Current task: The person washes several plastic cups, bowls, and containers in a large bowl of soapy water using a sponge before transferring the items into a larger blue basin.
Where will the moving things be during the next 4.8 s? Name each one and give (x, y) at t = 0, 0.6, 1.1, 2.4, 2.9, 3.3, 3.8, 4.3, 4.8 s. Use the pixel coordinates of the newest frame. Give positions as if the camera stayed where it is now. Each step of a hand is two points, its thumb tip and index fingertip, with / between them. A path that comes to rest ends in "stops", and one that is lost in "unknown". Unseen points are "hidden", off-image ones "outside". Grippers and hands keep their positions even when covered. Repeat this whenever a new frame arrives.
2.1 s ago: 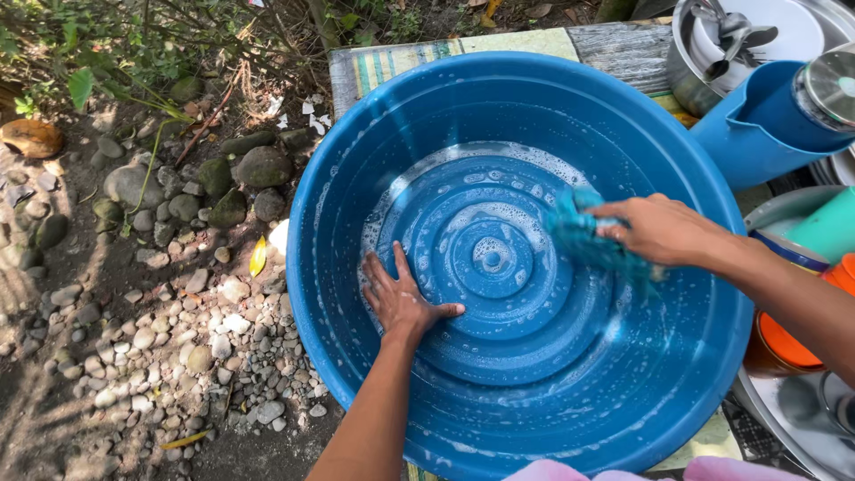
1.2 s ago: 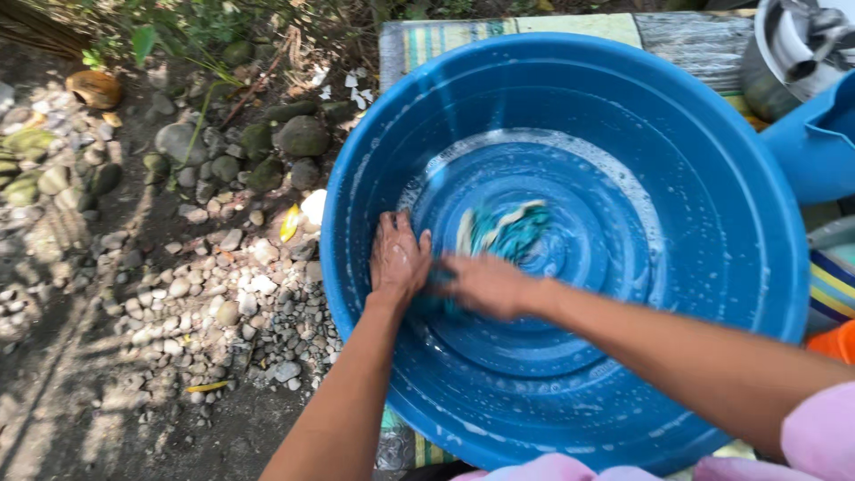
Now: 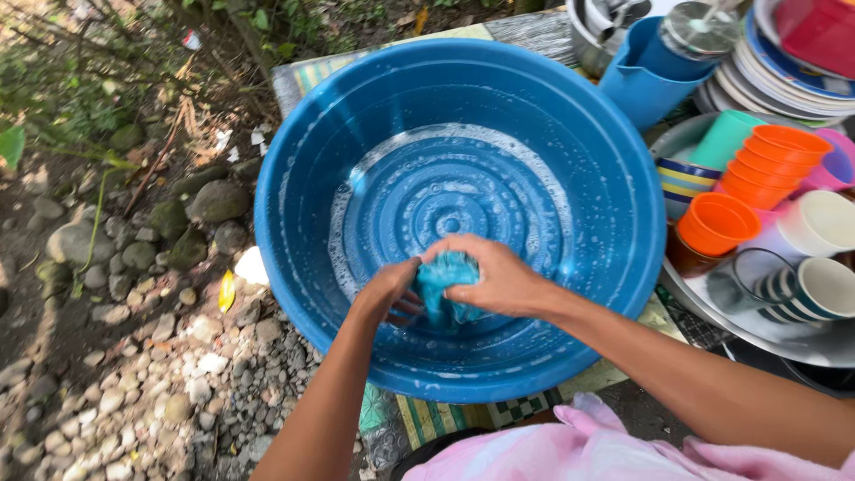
teal dishcloth: (448, 287) (521, 215) (697, 181) (807, 228) stops
turquoise plastic water dipper: hidden hidden outside outside outside outside outside outside (835, 33)
left hand: (419, 256)/(423, 279) (512, 173)/(535, 179) (657, 162)/(663, 151) outside outside outside outside outside (682, 111)/(690, 143)
right hand: (448, 298)/(426, 262) (517, 175)/(535, 183) (735, 175)/(724, 151) outside outside outside outside outside outside

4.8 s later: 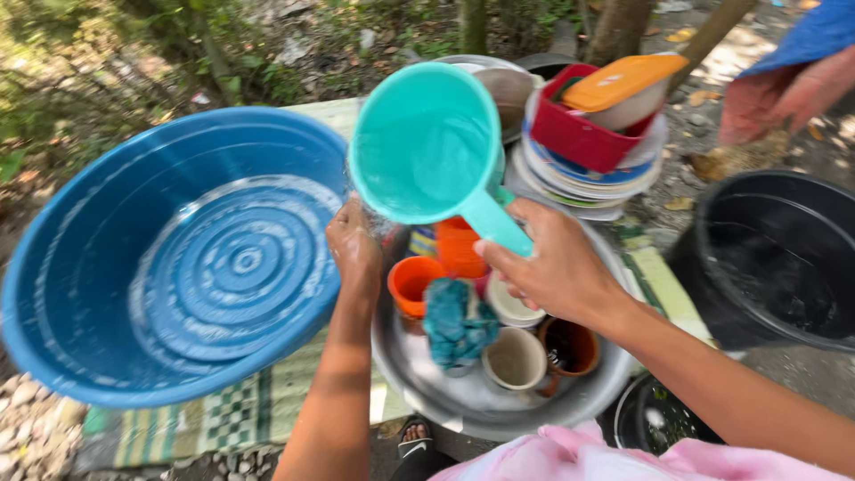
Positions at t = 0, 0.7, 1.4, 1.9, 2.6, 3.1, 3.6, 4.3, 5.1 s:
large blue plastic basin: (200, 257) (200, 257) (200, 257) (200, 257) (253, 238) (259, 214) (254, 182) (273, 220) (271, 213)
turquoise plastic water dipper: (430, 150) (280, 224) (756, 184) (771, 254) hidden hidden hidden hidden hidden
left hand: (356, 197)/(371, 224) (264, 259)/(276, 269) (614, 222)/(620, 209) (612, 240)/(623, 232) (323, 343)/(306, 320) (168, 327)/(184, 315) (167, 276)/(103, 291) (179, 363)/(144, 357) (247, 381)/(242, 375)
right hand: (482, 252)/(491, 244) (311, 287)/(327, 289) (730, 247)/(715, 268) (791, 273)/(767, 283) (348, 313)/(336, 290) (277, 318)/(268, 300) (215, 304)/(194, 281) (306, 328)/(274, 328) (293, 341)/(297, 318)

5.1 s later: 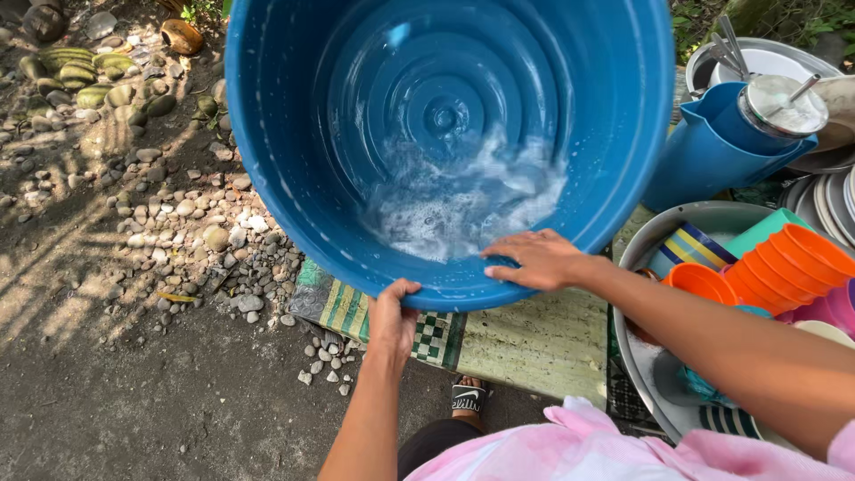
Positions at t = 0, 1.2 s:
left hand: (415, 288)/(406, 278) (407, 271)/(391, 262)
right hand: (484, 271)/(480, 247) (535, 222)/(544, 187)

